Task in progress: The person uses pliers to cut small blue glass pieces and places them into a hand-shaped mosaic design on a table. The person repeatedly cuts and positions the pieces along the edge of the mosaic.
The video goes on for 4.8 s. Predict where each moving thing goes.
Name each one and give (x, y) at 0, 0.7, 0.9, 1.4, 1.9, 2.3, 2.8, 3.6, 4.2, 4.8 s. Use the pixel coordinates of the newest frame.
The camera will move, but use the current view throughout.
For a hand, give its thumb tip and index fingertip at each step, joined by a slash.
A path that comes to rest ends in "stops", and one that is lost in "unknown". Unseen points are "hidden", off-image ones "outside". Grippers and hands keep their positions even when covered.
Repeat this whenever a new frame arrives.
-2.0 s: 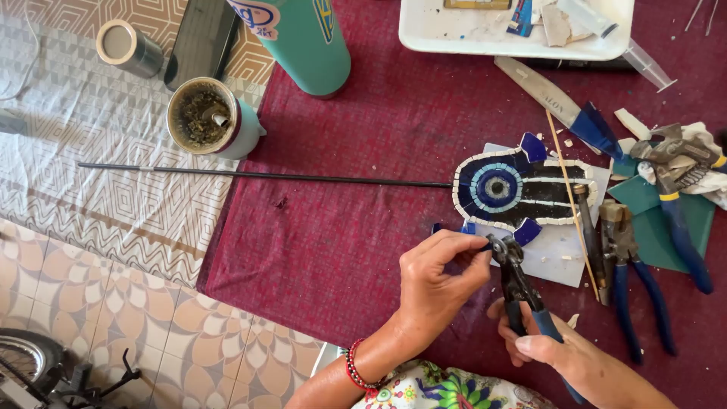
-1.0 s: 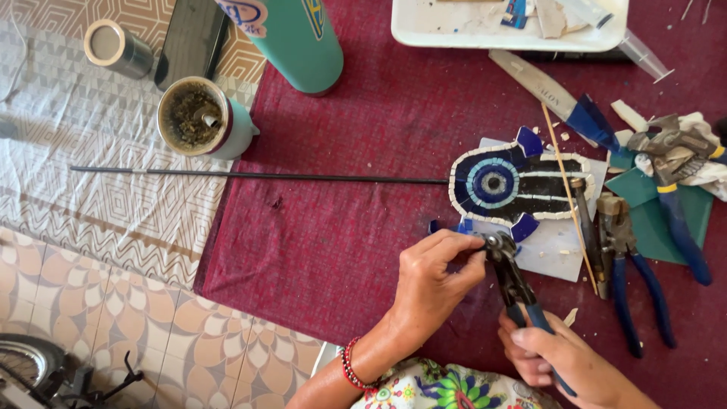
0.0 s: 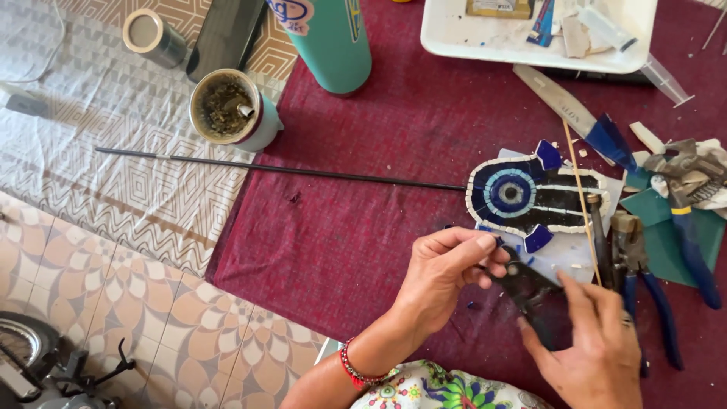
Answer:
wheeled glass-cutting pliers with dark blue handles: (534, 301) (514, 310) stops
small blue glass piece: (499, 241) (502, 238) (511, 241) (515, 253) (512, 258) (526, 229) (511, 209) stops
left hand: (490, 239)/(498, 246) (496, 234)/(508, 242) (504, 240)/(509, 241) (516, 259)/(506, 258) (507, 262)/(508, 264) (505, 255)/(510, 251) (513, 275)/(520, 268) stops
right hand: (523, 317)/(562, 271) (495, 332)/(533, 283) (517, 320)/(532, 296) (519, 271)/(518, 254) (521, 260)/(518, 254) (527, 239)/(525, 227) (521, 215)/(511, 206) (516, 213)/(511, 207) (512, 215)/(509, 214) (512, 229)/(509, 219)

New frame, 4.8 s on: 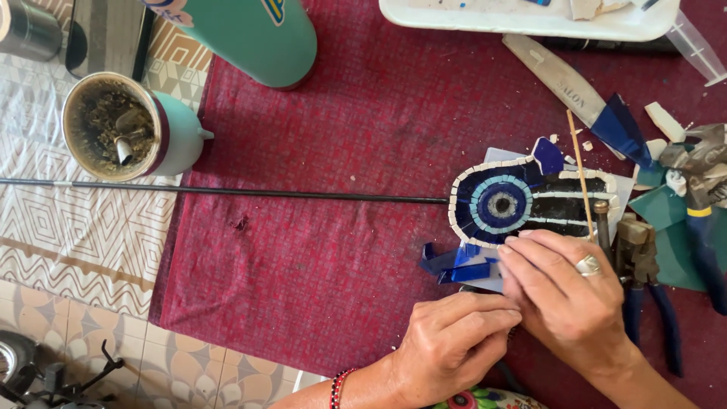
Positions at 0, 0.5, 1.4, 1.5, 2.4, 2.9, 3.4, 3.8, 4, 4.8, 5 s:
left hand: (508, 322)/(517, 318) (511, 320)/(516, 318) (512, 320)/(522, 321) (514, 320)/(524, 322) (514, 331)/(522, 335) (503, 326)/(510, 331) (494, 326)/(505, 331) (492, 315)/(503, 317) (478, 295)/(485, 277) (494, 324)/(493, 322) (489, 321)/(489, 324)
right hand: (504, 267)/(501, 252) (534, 265)/(530, 280) (535, 274)/(537, 284) (522, 276)/(529, 281) (551, 262)/(543, 277) (511, 248)/(512, 233) (509, 247)/(504, 235) (509, 247)/(510, 246) (515, 261)/(519, 260) (506, 373)/(542, 315) (505, 405)/(550, 321)

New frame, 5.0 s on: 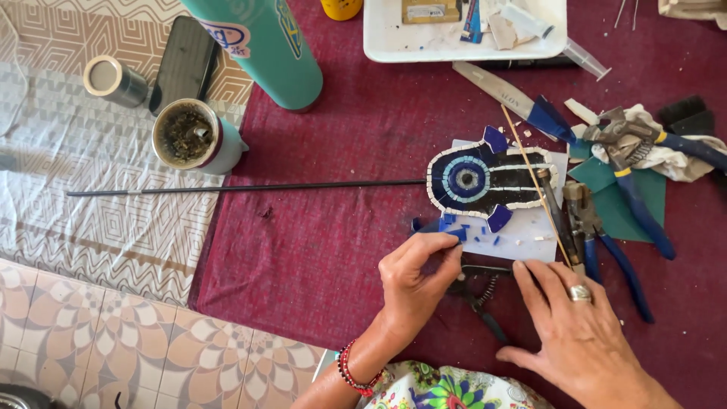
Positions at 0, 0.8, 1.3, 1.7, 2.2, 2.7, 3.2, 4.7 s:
wheeled glass-cutting pliers with dark blue handles: (486, 293) (539, 274) (508, 277) (510, 277) (511, 277) (505, 279) (494, 305) (480, 301)
small blue glass piece: (460, 242) (454, 224) (459, 229) (462, 230) (462, 230) (462, 233) (432, 227) (463, 228)
left hand: (457, 246)/(455, 243) (454, 231)/(451, 220) (454, 234)/(455, 226) (457, 240)/(458, 227) (458, 239)/(459, 227) (458, 241)/(458, 229) (433, 231)/(430, 229) (450, 244)/(451, 232)
right hand: (498, 358)/(518, 265) (540, 315)/(518, 312) (514, 325)/(496, 315) (518, 329)/(496, 314) (515, 325)/(497, 314) (511, 322)/(492, 318) (508, 342)/(509, 277) (467, 235)/(465, 218)

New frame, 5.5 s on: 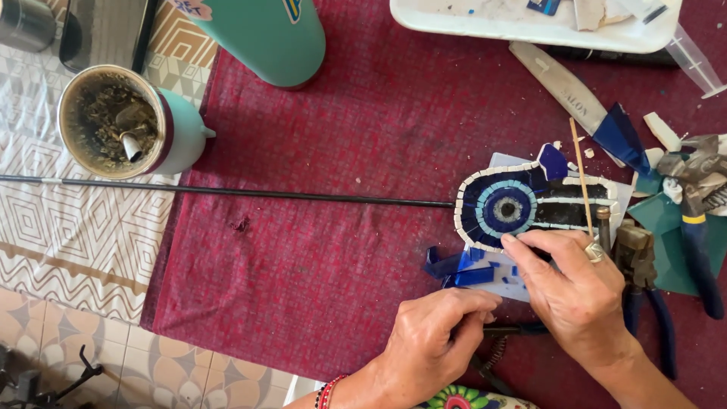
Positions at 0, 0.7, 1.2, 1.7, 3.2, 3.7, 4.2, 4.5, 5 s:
dark blue tile piece: (537, 178) (537, 178) (537, 178) (537, 178) (542, 179) (542, 180) (544, 177) (543, 181) (549, 202)
left hand: (476, 309)/(492, 304) (478, 307)/(494, 309) (479, 306)/(495, 310) (483, 306)/(496, 311) (483, 309)/(498, 314) (483, 309)/(498, 313) (482, 310)/(500, 312) (483, 309)/(498, 314) (500, 289)/(505, 263)
right hand: (521, 240)/(503, 236) (506, 263)/(506, 252) (513, 262)/(509, 247) (552, 214)/(548, 191) (553, 188)/(558, 161) (555, 187)/(558, 165) (575, 169)/(546, 169) (560, 175)/(551, 170) (558, 237)/(561, 204)

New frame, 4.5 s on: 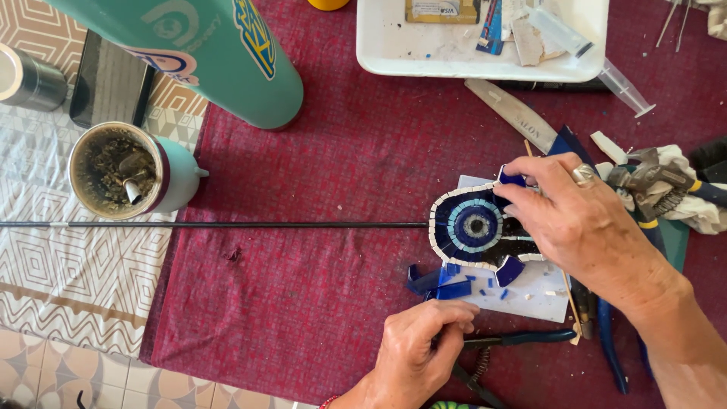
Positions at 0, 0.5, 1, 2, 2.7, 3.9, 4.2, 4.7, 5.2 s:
wheeled glass-cutting pliers with dark blue handles: (484, 361) (484, 361) (484, 361) (516, 353) (525, 327) (539, 332) (542, 332) (540, 348) (534, 344)
dark blue tile piece: (502, 198) (506, 218) (487, 265) (458, 270) (476, 289) (471, 272) (487, 280) (499, 287) (496, 288)
left hand: (456, 319)/(468, 322) (468, 298)/(471, 274) (488, 281)/(484, 255) (453, 275)/(452, 264) (469, 310)/(468, 294) (471, 283)/(480, 258) (478, 284)/(473, 272) (497, 306)/(495, 278) (493, 301)/(489, 285)
right hand: (512, 192)/(504, 188) (513, 247)/(509, 218) (521, 318)/(516, 282) (543, 398)/(521, 347) (545, 396)/(508, 362) (542, 391)/(518, 371) (546, 392)/(514, 365) outside/(509, 381) outside/(512, 384)

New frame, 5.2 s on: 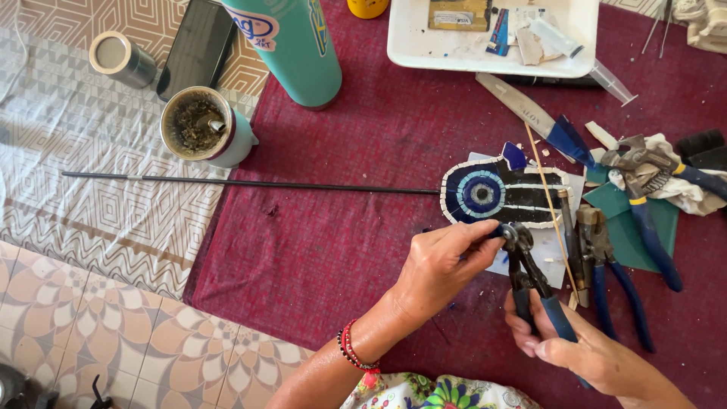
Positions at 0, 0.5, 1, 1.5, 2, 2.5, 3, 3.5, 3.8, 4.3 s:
wheeled glass-cutting pliers with dark blue handles: (533, 283) (533, 284) (524, 286) (523, 287) (524, 285) (527, 285) (516, 305) (492, 295) stops
dark blue tile piece: (500, 232) (495, 233) (496, 233) (496, 236) (494, 232) (489, 224) (471, 207) (491, 223) (505, 237) (519, 212)
left hand: (496, 241)/(493, 225) (510, 253)/(505, 203) (497, 247)/(497, 224) (497, 247)/(499, 225) (497, 243)/(496, 221) (493, 235)/(494, 214) (469, 215)/(467, 194) (485, 223)/(499, 207) (498, 240)/(517, 229) (501, 220)/(515, 208)
right hand: (536, 343)/(514, 326) (544, 348)/(511, 325) (537, 350)/(507, 331) (532, 352)/(504, 335) (527, 351)/(518, 335) (556, 350)/(481, 315) (524, 350)/(501, 279) (482, 324)/(521, 265) (530, 246)/(514, 230) (525, 223)/(521, 200)

